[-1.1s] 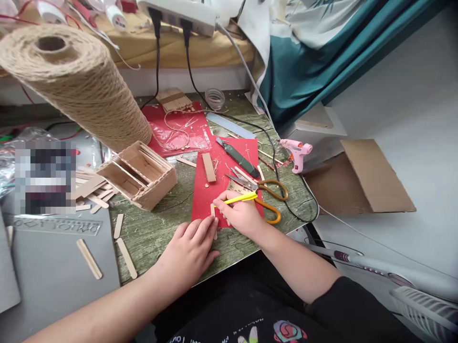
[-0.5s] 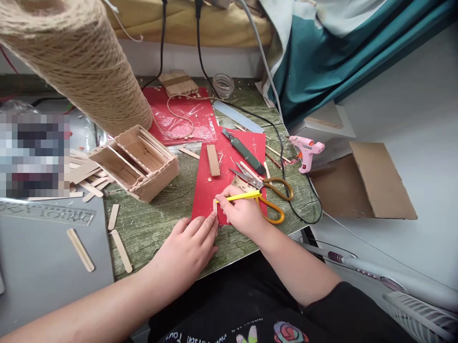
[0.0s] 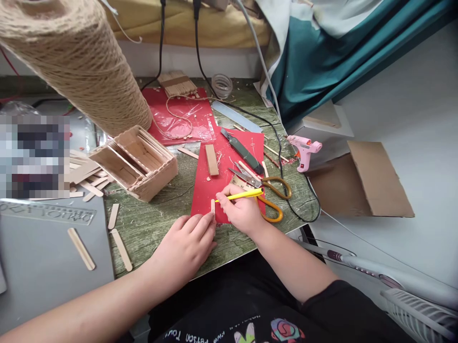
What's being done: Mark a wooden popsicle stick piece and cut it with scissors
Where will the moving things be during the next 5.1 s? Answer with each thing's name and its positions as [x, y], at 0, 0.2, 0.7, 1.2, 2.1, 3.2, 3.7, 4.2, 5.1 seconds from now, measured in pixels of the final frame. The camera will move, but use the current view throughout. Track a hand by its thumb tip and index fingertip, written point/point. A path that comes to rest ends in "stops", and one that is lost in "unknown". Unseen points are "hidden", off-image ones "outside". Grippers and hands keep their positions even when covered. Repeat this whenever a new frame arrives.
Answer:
yellow pen: [243, 194] [248, 199] [233, 205] [221, 202] stops
orange-handled scissors: [263, 191] [263, 191] [263, 191] [263, 191] [267, 183] [263, 228] [244, 232] [246, 232] [248, 228]
wooden popsicle stick piece: [213, 210] [212, 218] [216, 218] [213, 229] [212, 220] [214, 183] [216, 205] stops
left hand: [214, 241]/[217, 226] [214, 237]/[204, 232] [205, 228]/[197, 231] [202, 234]/[199, 233] [214, 235]/[212, 235] [210, 192]/[211, 199] [222, 210]/[222, 211] [221, 210]/[220, 214] [221, 211]/[220, 217]
right hand: [219, 194]/[221, 203] [221, 194]/[220, 200] [234, 195]/[224, 184] [254, 206]/[249, 195] [271, 203]/[281, 180] [265, 232]/[253, 231] [236, 250]/[238, 232] [235, 247]/[240, 229] [234, 244]/[234, 225]

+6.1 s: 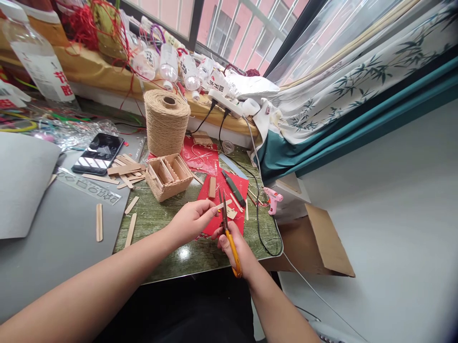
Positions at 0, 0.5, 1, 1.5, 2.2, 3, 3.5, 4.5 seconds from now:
orange-handled scissors: [228, 232] [227, 233] [225, 231] [227, 229] [226, 225] [224, 226] [233, 224] [231, 236]
wooden popsicle stick piece: [218, 207] [218, 206] [217, 205] [216, 204] [216, 202] [214, 203] [213, 203] [212, 198]
left hand: [219, 210]/[217, 218] [218, 209]/[217, 218] [218, 206]/[216, 216] [218, 206]/[216, 216] [217, 205]/[215, 214] [215, 204]/[213, 215] [215, 204]/[212, 214] [213, 200]/[207, 212]
right hand: [218, 236]/[220, 232] [215, 236]/[220, 232] [215, 232]/[219, 231] [216, 230]/[219, 229] [217, 228]/[222, 233] [216, 226]/[221, 234] [222, 225]/[229, 230] [227, 245]/[225, 244]

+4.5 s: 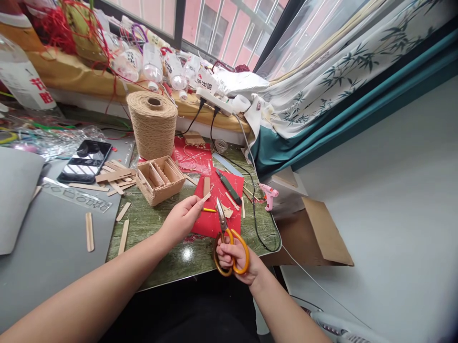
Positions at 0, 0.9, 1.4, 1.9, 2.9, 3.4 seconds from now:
wooden popsicle stick piece: [205, 199] [208, 209] [208, 214] [208, 219] [207, 212] [206, 211]
left hand: [205, 201]/[200, 214] [205, 211]/[198, 224] [207, 214]/[196, 226] [209, 218]/[194, 226] [205, 207]/[199, 220] [205, 205]/[198, 219]
right hand: [222, 245]/[221, 244] [216, 257]/[218, 252] [216, 251]/[217, 250] [219, 254]/[219, 253] [213, 254]/[211, 254] [213, 239]/[216, 254]

